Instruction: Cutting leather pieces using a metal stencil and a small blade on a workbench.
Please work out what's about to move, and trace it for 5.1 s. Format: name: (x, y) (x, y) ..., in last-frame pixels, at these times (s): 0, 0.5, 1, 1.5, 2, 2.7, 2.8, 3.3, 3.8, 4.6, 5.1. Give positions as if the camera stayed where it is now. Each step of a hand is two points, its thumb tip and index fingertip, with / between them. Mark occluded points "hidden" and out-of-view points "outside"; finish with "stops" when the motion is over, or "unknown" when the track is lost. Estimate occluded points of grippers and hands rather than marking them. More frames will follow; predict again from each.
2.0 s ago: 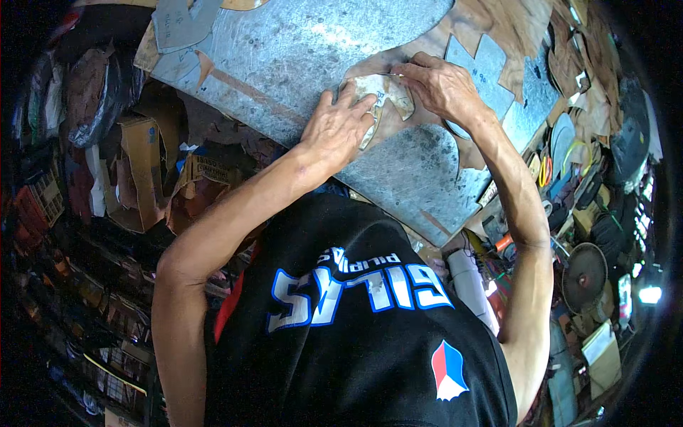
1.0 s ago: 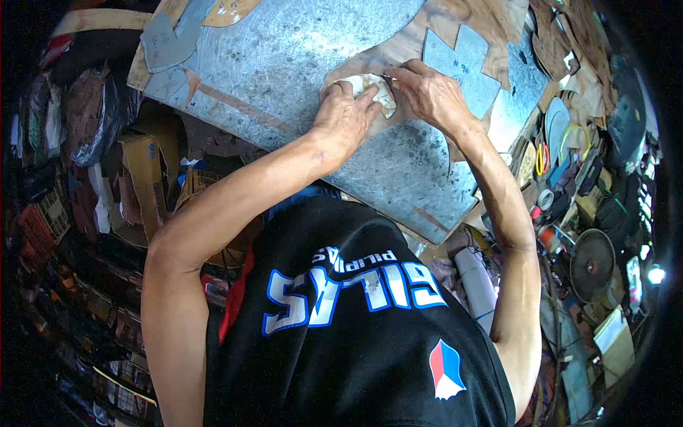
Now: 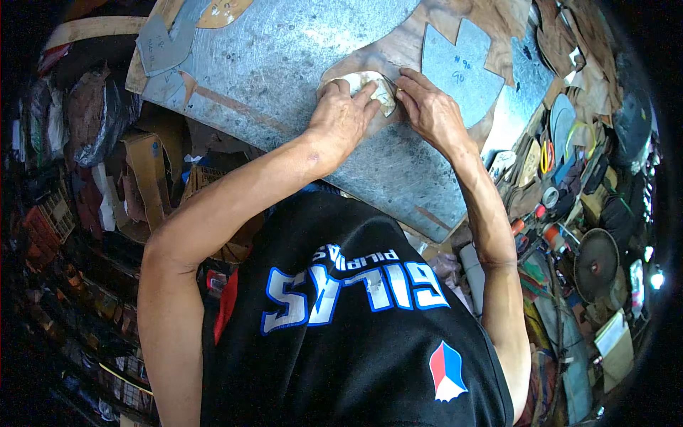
small cutting knife: (398, 90) (400, 109) (397, 117) (397, 119) (386, 124) (379, 143) (373, 134) (368, 116) (361, 136) (344, 174) (386, 116)
left hand: (337, 134)/(371, 98) (332, 134)/(369, 97) (333, 123)/(369, 99) (337, 119)/(375, 104) (345, 116)/(378, 102) (336, 132)/(349, 106) (338, 132)/(346, 108) (338, 127)/(347, 107) (339, 125)/(346, 112) (341, 130)/(350, 108) (356, 136)/(358, 106)
right hand: (402, 92)/(399, 79) (404, 117)/(404, 106) (401, 126)/(403, 116) (397, 126)/(402, 116) (389, 129)/(395, 122) (376, 150)/(385, 137) (371, 140)/(381, 125) (368, 125)/(377, 111) (361, 146)/(367, 132) (342, 178)/(349, 168) (403, 121)/(398, 105)

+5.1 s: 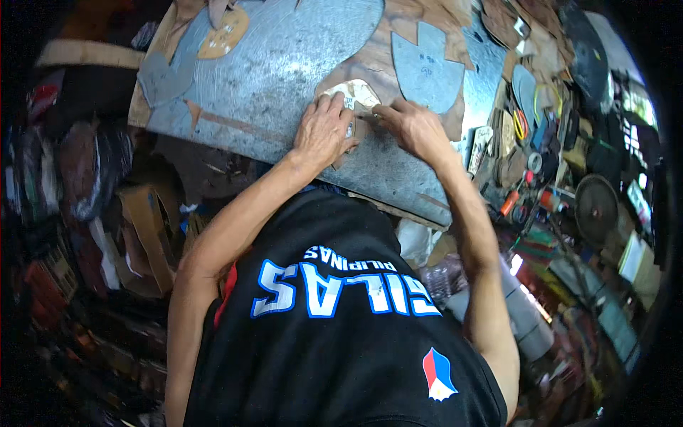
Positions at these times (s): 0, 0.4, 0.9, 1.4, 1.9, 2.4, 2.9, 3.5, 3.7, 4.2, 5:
small cutting knife: (374, 116) (362, 99) (353, 97) (366, 105) (384, 125) (371, 143) (416, 119) (369, 137) (364, 134) (432, 175) (377, 81)
small worn cream stencil: (350, 100) (350, 100) (350, 100) (350, 100) (350, 100) (350, 100) (350, 100) (346, 105) (351, 105) (417, 139) (417, 139)
left hand: (351, 141)/(348, 114) (350, 141)/(345, 113) (349, 140)/(344, 114) (351, 140)/(357, 110) (348, 137)/(353, 111) (338, 132)/(347, 107) (340, 133)/(348, 106) (323, 136)/(330, 93) (324, 135)/(330, 91) (348, 82)/(349, 55) (349, 68)/(348, 68)
right hand: (389, 117)/(382, 106) (375, 92)/(362, 92) (370, 87)/(357, 88) (380, 109)/(368, 100) (391, 135)/(389, 124) (381, 161)/(368, 133) (409, 131)/(419, 114) (353, 138)/(377, 126) (345, 135)/(346, 135) (421, 164)/(427, 163) (372, 91)/(370, 61)

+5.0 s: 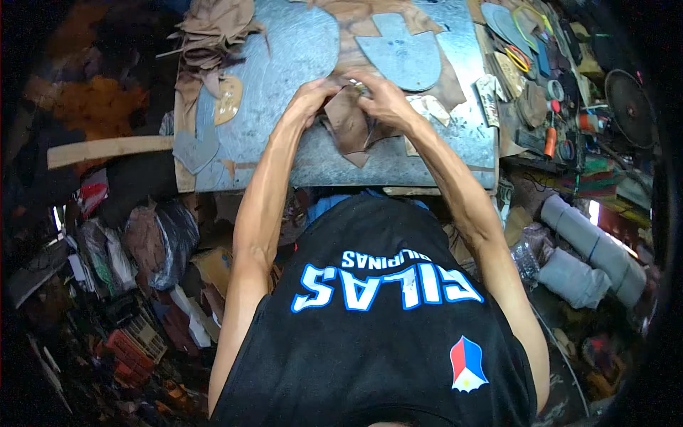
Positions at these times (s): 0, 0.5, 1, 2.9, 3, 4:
small cutting knife: (361, 88) (339, 111) (495, 100) (456, 92) (456, 93) (410, 167)
small worn cream stencil: (425, 110) (425, 110) (425, 110) (425, 110) (425, 110) (392, 164)
large rounded metal stencil: (402, 53) (402, 53) (402, 53) (402, 53) (402, 53) (384, 97)
brown leather hide: (363, 19) outside outside (365, 16) (365, 15) (364, 43)
small notched leather cutout: (347, 120) (334, 138) (478, 79) (465, 39) stops
left hand: (337, 88)/(338, 89) (320, 89)/(323, 93) (313, 91)/(311, 94) (306, 109)/(300, 107) (314, 94)/(306, 89) (370, 143)/(353, 110)
right hand: (361, 97)/(347, 75) (357, 115)/(346, 103) (483, 94)/(485, 90) (449, 94)/(454, 86) (448, 96)/(454, 88) (407, 171)/(417, 142)

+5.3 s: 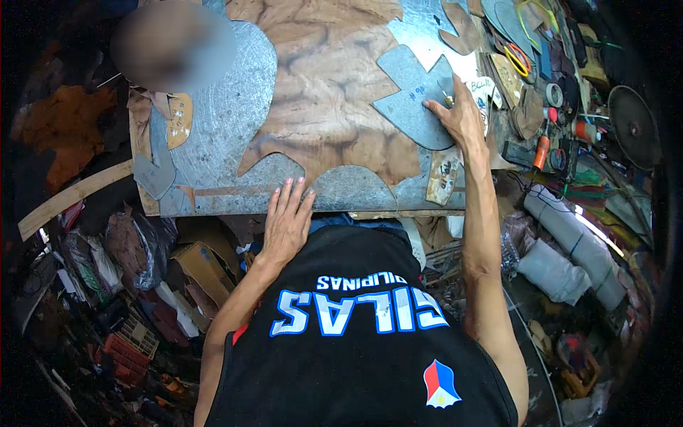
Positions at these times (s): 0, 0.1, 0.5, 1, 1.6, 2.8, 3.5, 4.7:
small cutting knife: (448, 99) (444, 90) (476, 59) (528, 126) (398, 156) (408, 108) (412, 124) (409, 118)
large rounded metal stencil: (417, 97) (415, 97) (415, 95) (474, 51) (339, 105) (339, 115) stops
brown leather hide: (326, 91) (326, 91) (326, 91) (326, 91) (326, 91) (313, 51) (315, 35) (314, 53)
left hand: (310, 214)/(310, 190) (306, 214)/(308, 194) (299, 209)/(299, 202) (297, 215)/(297, 202) (293, 161)/(279, 136) (317, 172)/(308, 150) (317, 176)/(309, 154) (314, 171)/(307, 151)
right hand: (427, 100)/(458, 75) (424, 91)/(453, 66) (459, 63)/(462, 65) (530, 101)/(538, 85) (384, 164)/(399, 147) (400, 110)/(408, 112) (402, 128)/(404, 110) (403, 122)/(404, 103)

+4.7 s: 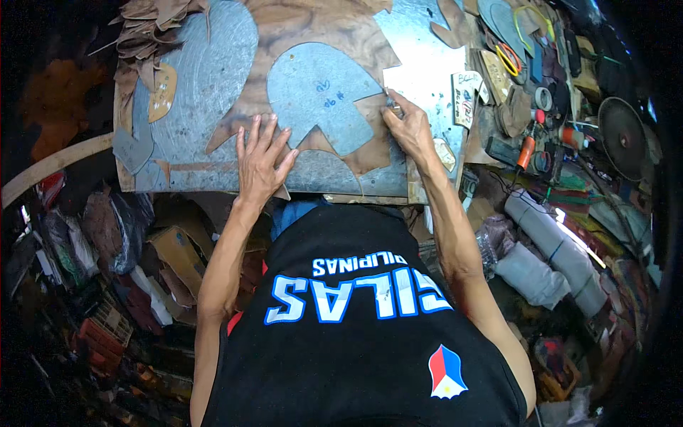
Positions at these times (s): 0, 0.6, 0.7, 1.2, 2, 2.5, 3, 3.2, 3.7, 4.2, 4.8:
small cutting knife: (393, 105) (402, 103) (397, 113) (294, 90) (294, 114) (294, 130) (314, 169) (314, 174) (316, 189) (288, 71) (276, 64)
brown leather hide: (309, 30) (309, 30) (309, 30) (309, 30) (309, 30) (309, 30) (309, 30) (309, 30) (294, 21) outside outside
left hand: (293, 153)/(287, 131) (293, 136)/(290, 124) (295, 130)/(295, 119) (364, 96)/(336, 81) (356, 107)/(339, 86) (307, 112)/(316, 109) (286, 124)/(306, 111) (288, 126)/(306, 112) (313, 120)/(307, 111) (316, 122)/(314, 109) (315, 119)/(314, 93)
right hand: (387, 108)/(389, 90) (390, 107)/(399, 98) (387, 120)/(394, 107) (290, 96)/(294, 84) (280, 93)/(289, 83) (297, 134)/(299, 122) (317, 175)/(317, 161) (323, 189)/(323, 172) (317, 199)/(316, 176) (298, 68)/(285, 65) (282, 60)/(274, 62)

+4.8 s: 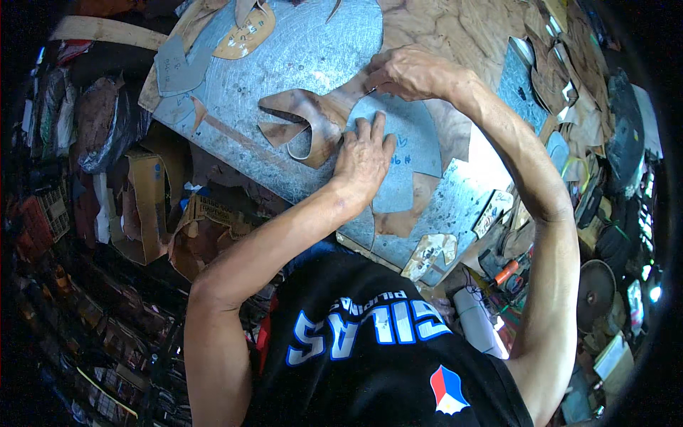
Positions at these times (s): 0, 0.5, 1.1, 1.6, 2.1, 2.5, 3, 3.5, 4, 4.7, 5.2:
small cutting knife: (372, 90) (375, 91) (382, 88) (403, 87) (399, 90) (402, 92) (417, 99) (430, 118) (439, 187) (354, 180) (350, 180)
left hand: (370, 160)/(383, 136) (365, 158)/(386, 133) (366, 158)/(387, 133) (366, 158)/(387, 132) (364, 158)/(389, 133) (361, 157)/(387, 134) (363, 156)/(387, 134) (363, 155)/(386, 133) (356, 155)/(386, 131) (348, 147)/(377, 130) (342, 148)/(378, 128)
right hand: (381, 91)/(371, 86) (391, 91)/(380, 86) (398, 87)/(387, 81) (413, 88)/(406, 81) (414, 92)/(404, 83) (414, 97)/(405, 86) (425, 104)/(421, 95) (434, 124)/(432, 117) (440, 195)/(442, 189) (383, 190)/(365, 175) (376, 189)/(357, 178)

